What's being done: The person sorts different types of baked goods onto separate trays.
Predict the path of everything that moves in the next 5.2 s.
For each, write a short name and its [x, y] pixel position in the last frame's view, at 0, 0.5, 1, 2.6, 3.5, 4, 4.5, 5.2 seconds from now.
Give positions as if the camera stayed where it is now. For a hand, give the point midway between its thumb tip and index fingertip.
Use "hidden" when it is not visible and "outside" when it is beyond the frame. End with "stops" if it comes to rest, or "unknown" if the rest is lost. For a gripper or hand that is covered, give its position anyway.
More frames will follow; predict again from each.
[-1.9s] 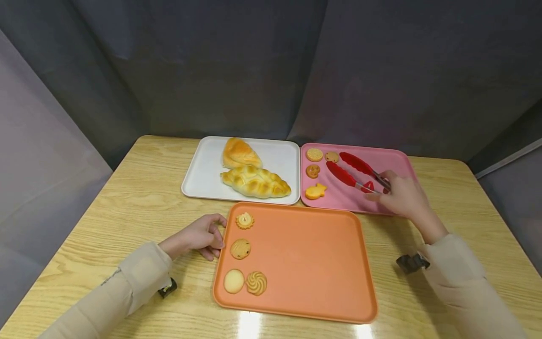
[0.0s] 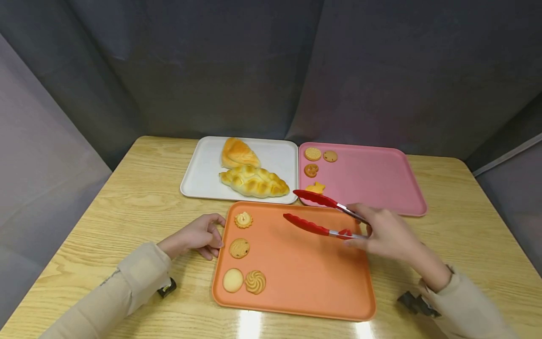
red tongs: [340, 221] [334, 235] [329, 252] [311, 269] [318, 262] [324, 256] [331, 245] [339, 236]
swirl butter cookie: [255, 282] [255, 282] [255, 282] [255, 282] [261, 271] [266, 260] [273, 244] [283, 228]
right hand: [350, 226] [342, 239] [333, 252] [314, 269] [321, 262] [327, 255] [333, 246] [343, 238]

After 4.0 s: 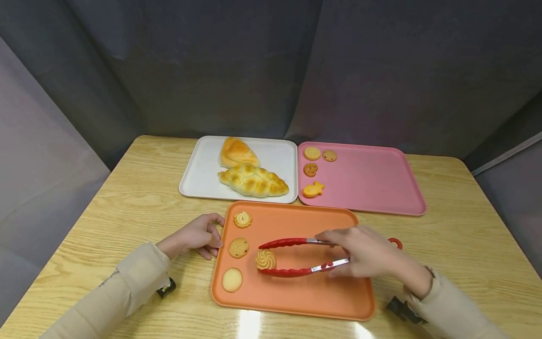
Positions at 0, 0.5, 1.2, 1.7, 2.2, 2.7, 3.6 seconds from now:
red tongs: [323, 255] [331, 245] [338, 236] [343, 231] [349, 224] [356, 214] [368, 195]
swirl butter cookie: [265, 260] [272, 244] [283, 228] [289, 222] [298, 211] [309, 195] [327, 176]
right hand: [326, 255] [332, 246] [342, 238] [348, 236] [355, 228] [362, 219] [375, 202]

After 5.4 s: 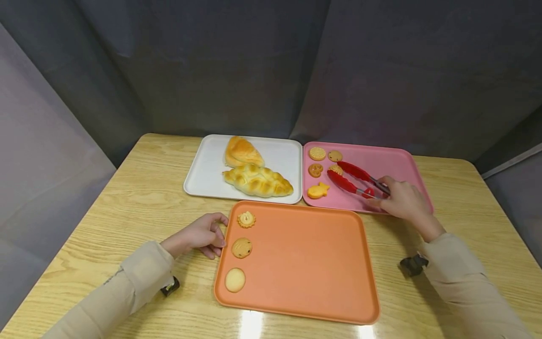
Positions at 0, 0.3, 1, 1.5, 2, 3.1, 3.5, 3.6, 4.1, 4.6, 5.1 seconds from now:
red tongs: [370, 186] [371, 183] [371, 192] [360, 197] [347, 203] [316, 214] [307, 216] [305, 217] [295, 220] stops
right hand: [378, 192] [380, 192] [382, 199] [367, 205] [354, 208] [320, 216] [312, 219] [309, 219] [299, 222] stops

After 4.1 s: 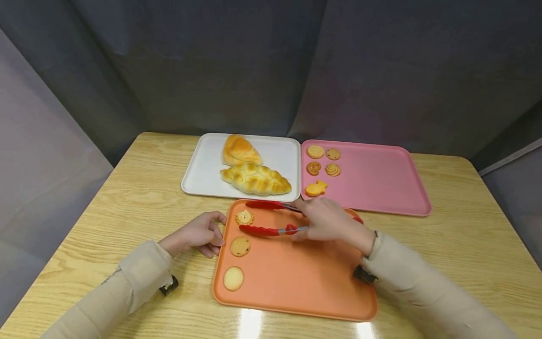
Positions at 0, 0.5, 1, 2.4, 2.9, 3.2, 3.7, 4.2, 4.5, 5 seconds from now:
red tongs: [293, 218] [291, 220] [293, 220] [317, 214] [330, 208] [342, 204] [358, 201] [374, 201] [381, 204] [383, 205]
scalloped cookie with pale center: [245, 218] [245, 218] [246, 217] [267, 204] [282, 195] [293, 190] [312, 183] [329, 183] [337, 186] [339, 190]
right hand: [297, 220] [295, 224] [297, 222] [321, 217] [336, 212] [348, 209] [364, 206] [380, 208] [387, 211] [391, 213]

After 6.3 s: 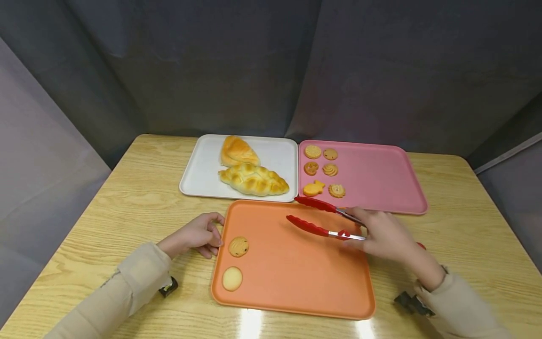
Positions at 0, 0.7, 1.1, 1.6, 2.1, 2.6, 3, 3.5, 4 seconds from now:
red tongs: [343, 224] [326, 234] [316, 235] [301, 239] [291, 237] [289, 238] [291, 236] [300, 231] [312, 222]
large chocolate chip cookie: [239, 247] [239, 247] [239, 247] [239, 247] [239, 247] [237, 245] [238, 241] [243, 232] [255, 219]
right hand: [347, 227] [330, 237] [321, 237] [304, 238] [295, 239] [293, 240] [295, 238] [304, 232] [317, 224]

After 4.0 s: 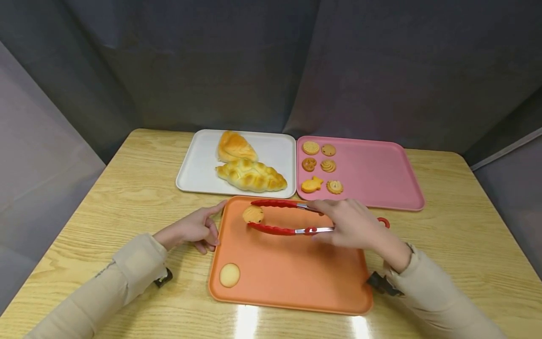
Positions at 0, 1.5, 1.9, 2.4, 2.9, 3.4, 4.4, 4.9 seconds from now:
red tongs: [311, 219] [348, 198] [357, 192] [368, 183] [376, 177] [381, 170] [378, 164] [378, 166]
large chocolate chip cookie: [253, 216] [297, 180] [310, 172] [325, 162] [338, 154] [348, 148] [350, 150] [349, 153]
right hand: [315, 221] [353, 202] [362, 198] [374, 191] [384, 185] [390, 178] [386, 174] [386, 177]

